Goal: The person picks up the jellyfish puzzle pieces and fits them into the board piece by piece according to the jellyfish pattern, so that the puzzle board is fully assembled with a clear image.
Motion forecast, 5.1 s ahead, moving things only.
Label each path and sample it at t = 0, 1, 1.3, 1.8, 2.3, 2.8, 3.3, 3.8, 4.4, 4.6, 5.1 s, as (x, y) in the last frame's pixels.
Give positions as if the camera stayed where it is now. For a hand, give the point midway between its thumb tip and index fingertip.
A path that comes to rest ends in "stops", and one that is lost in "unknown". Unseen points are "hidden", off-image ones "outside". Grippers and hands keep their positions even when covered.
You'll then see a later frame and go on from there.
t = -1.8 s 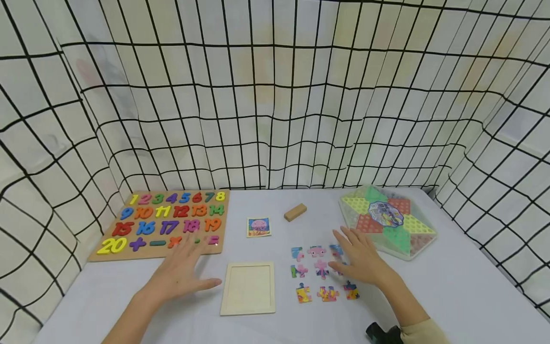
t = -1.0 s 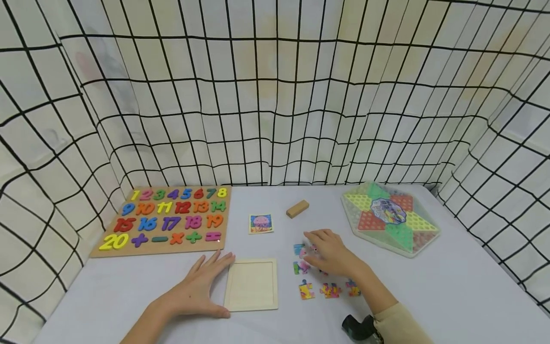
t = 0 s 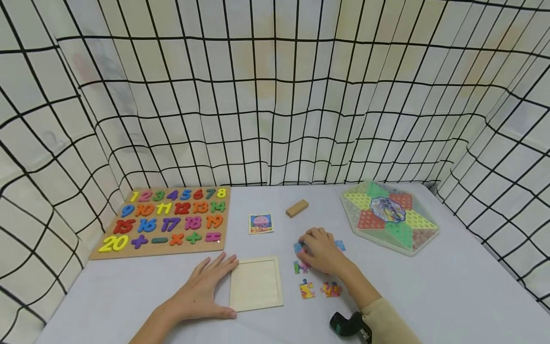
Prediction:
blue corner puzzle piece with pink patch: (298, 247) (297, 249) (293, 250) (280, 255) (261, 262) (249, 267) (242, 268) stops
left hand: (229, 284) (224, 267) stops
right hand: (288, 247) (288, 243) (284, 242) (272, 249) (254, 256) (242, 261) (235, 261) stops

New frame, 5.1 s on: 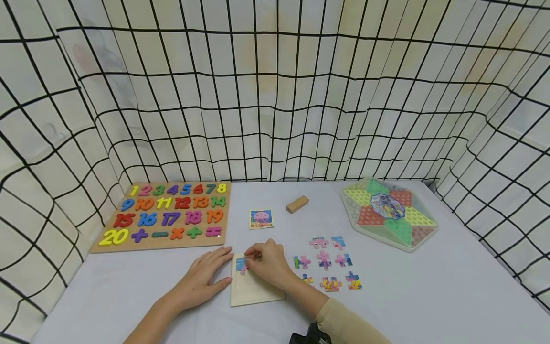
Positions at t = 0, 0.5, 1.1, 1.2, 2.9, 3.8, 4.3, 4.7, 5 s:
pink jellyfish face puzzle piece: (319, 243) (319, 243) (319, 243) hidden (318, 243) (317, 243) (316, 242) (309, 242) (298, 244)
right hand: (236, 258) (245, 251) (274, 238) (279, 236) (308, 240) (306, 239) (305, 240) (301, 237) (290, 238)

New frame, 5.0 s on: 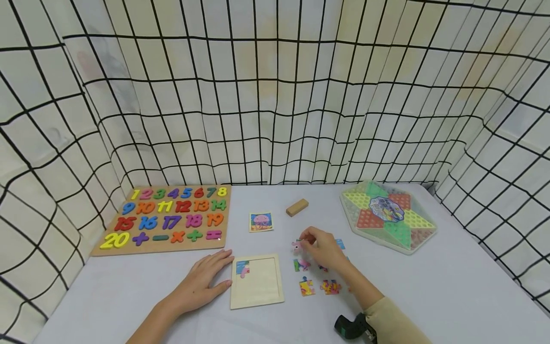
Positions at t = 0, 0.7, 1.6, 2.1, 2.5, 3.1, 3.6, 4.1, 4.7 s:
pink jellyfish face puzzle piece: (298, 247) (273, 257) (254, 266) stops
right hand: (290, 241) (265, 250) (247, 259) (244, 260) (244, 260) (242, 263) (240, 263) (246, 266) (245, 266)

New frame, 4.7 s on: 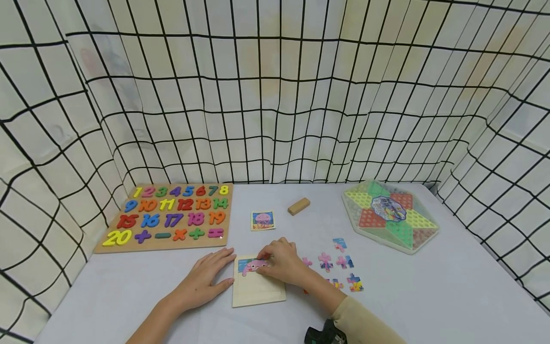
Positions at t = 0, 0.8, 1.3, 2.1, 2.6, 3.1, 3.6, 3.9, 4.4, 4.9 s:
right hand: (247, 264) (246, 263) (252, 259) (296, 242) (318, 237) (332, 237) (329, 241) (329, 241) (331, 240) (322, 238)

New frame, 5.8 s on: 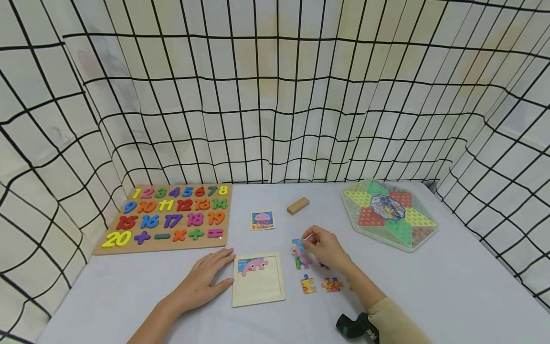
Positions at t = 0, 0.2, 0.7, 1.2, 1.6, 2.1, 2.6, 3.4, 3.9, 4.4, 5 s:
light blue corner puzzle piece with pink tab: (298, 246) (289, 249) (276, 256) (270, 261) stops
right hand: (292, 240) (284, 244) (270, 250) (265, 255) (264, 255) (265, 255) (263, 257) (263, 258) (279, 253) (292, 255) (293, 261)

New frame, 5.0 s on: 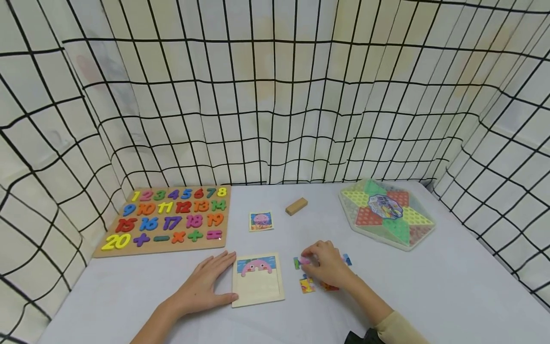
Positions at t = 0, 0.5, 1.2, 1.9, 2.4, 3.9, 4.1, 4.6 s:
green and pink edge puzzle piece: (302, 262) (302, 262) (297, 257) (284, 254) (260, 262) (246, 273) stops
right hand: (291, 261) (292, 261) (288, 252) (275, 248) (253, 255) (239, 267) stops

